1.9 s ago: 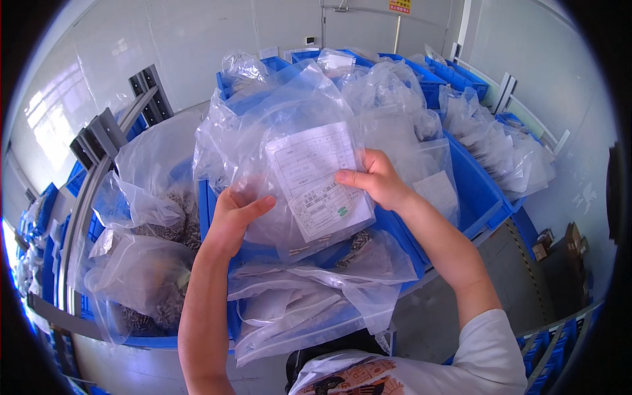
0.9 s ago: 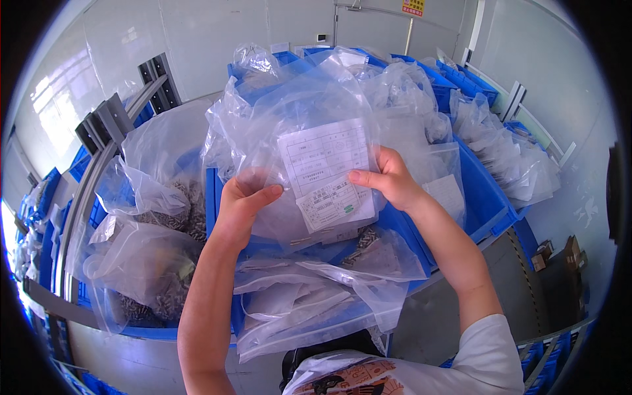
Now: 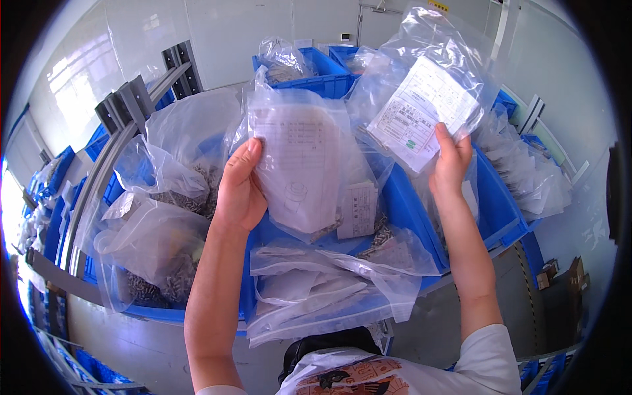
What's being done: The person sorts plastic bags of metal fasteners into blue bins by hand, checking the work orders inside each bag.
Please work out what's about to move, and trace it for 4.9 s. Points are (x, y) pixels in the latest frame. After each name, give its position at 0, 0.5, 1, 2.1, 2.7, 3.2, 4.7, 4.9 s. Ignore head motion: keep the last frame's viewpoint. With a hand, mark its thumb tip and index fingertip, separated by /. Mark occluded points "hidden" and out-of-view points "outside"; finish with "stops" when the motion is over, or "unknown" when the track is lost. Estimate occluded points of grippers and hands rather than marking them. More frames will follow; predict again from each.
large clear bag with green-stamped work order: (427, 91) (362, 126) (370, 101) (359, 100) (355, 102) (346, 106) (394, 103) (406, 105)
zip bag with printed sheet and small fasteners: (298, 166) (339, 171) (348, 169) (349, 176) (347, 177) (340, 176) (274, 164) (275, 166)
left hand: (252, 141)/(276, 134) (295, 153)/(332, 144) (288, 160)/(291, 156) (294, 153)/(305, 169) (288, 149)/(305, 174) (286, 153)/(291, 153) (216, 148)/(221, 148) (222, 148)/(230, 148)
right hand: (441, 125)/(443, 113) (354, 183)/(357, 154) (387, 172)/(380, 144) (393, 180)/(379, 146) (394, 180)/(379, 145) (386, 185)/(372, 151) (424, 132)/(412, 126) (439, 136)/(425, 122)

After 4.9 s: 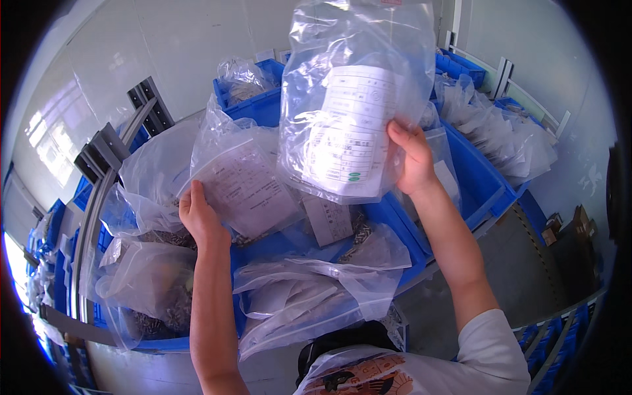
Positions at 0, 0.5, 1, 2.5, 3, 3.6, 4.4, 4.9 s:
large clear bag with green-stamped work order: (354, 102) (290, 154) (263, 184) hidden hidden hidden hidden hidden
zip bag with folded form and long pins: hidden hidden hidden (335, 151) (315, 141) (298, 159) (311, 140) (272, 180)
left hand: (192, 180)/(200, 179) (229, 173)/(241, 162) (232, 185)/(226, 176) (277, 217)/(286, 196) (263, 218)/(287, 200) (276, 209)/(298, 197) (280, 203)/(281, 189) (242, 201)/(242, 191)
right hand: (394, 126)/(377, 115) (337, 168)/(324, 162) (329, 181)/(331, 143) (322, 96)/(326, 116) (293, 63)/(290, 65) (286, 94)/(289, 102) (369, 91)/(341, 105) (304, 144)/(283, 154)

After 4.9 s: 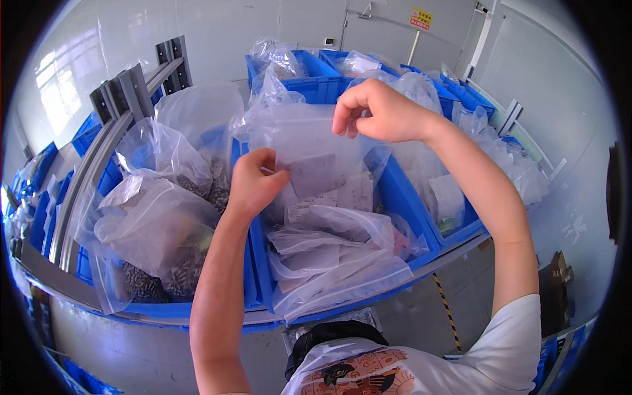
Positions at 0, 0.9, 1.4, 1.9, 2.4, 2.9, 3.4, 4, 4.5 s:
zip bag with folded form and long pins: (308, 156) (303, 177) hidden hidden hidden hidden hidden hidden hidden
zip bag with crumpled folded work order: (346, 222) (343, 221) (361, 150) (355, 147) (351, 152) (301, 177) hidden hidden hidden
zip bag with bold-print form and fasteners: hidden hidden hidden hidden hidden hidden hidden (314, 207) (351, 136)
left hand: (280, 167)/(279, 158) (297, 207)/(292, 187) (319, 183)/(317, 166) (301, 162)/(301, 153) (305, 169)/(304, 158) (279, 188)/(267, 188) (279, 203)/(274, 187) (284, 178)/(291, 179) (301, 185)/(307, 160)
right hand: (362, 125)/(342, 128) (353, 220)/(351, 196) (382, 117)/(375, 108) (393, 103)/(401, 93) (389, 109)/(396, 103) (301, 148)/(301, 133) (313, 219)/(286, 177) (322, 180)/(318, 180) (374, 69)/(365, 78)

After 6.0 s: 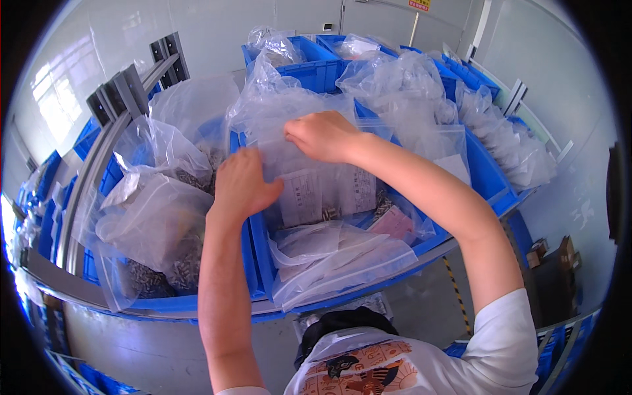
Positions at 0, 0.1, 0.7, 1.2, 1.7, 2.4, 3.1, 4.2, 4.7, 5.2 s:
zip bag with bold-print form and fasteners: (301, 173) (303, 174) (303, 202) stops
zip bag with folded white paper and shiny screws: hidden hidden hidden (313, 259) (337, 154) (368, 115) (369, 116) (373, 119) (347, 95) (337, 101)
left hand: (268, 179)/(258, 173) (266, 155)/(254, 149) (293, 198)/(285, 181) (293, 179)/(289, 171) (279, 133)/(309, 155) (312, 180)/(327, 156) (315, 176)/(331, 152) (332, 173)/(343, 161) (307, 145)/(306, 132) (305, 152)/(304, 143)
right hand: (294, 142)/(294, 140) (295, 128)/(297, 126) (304, 251)/(326, 237) (297, 254)/(310, 247) (337, 98)/(338, 104) (391, 45)/(390, 50) unknown

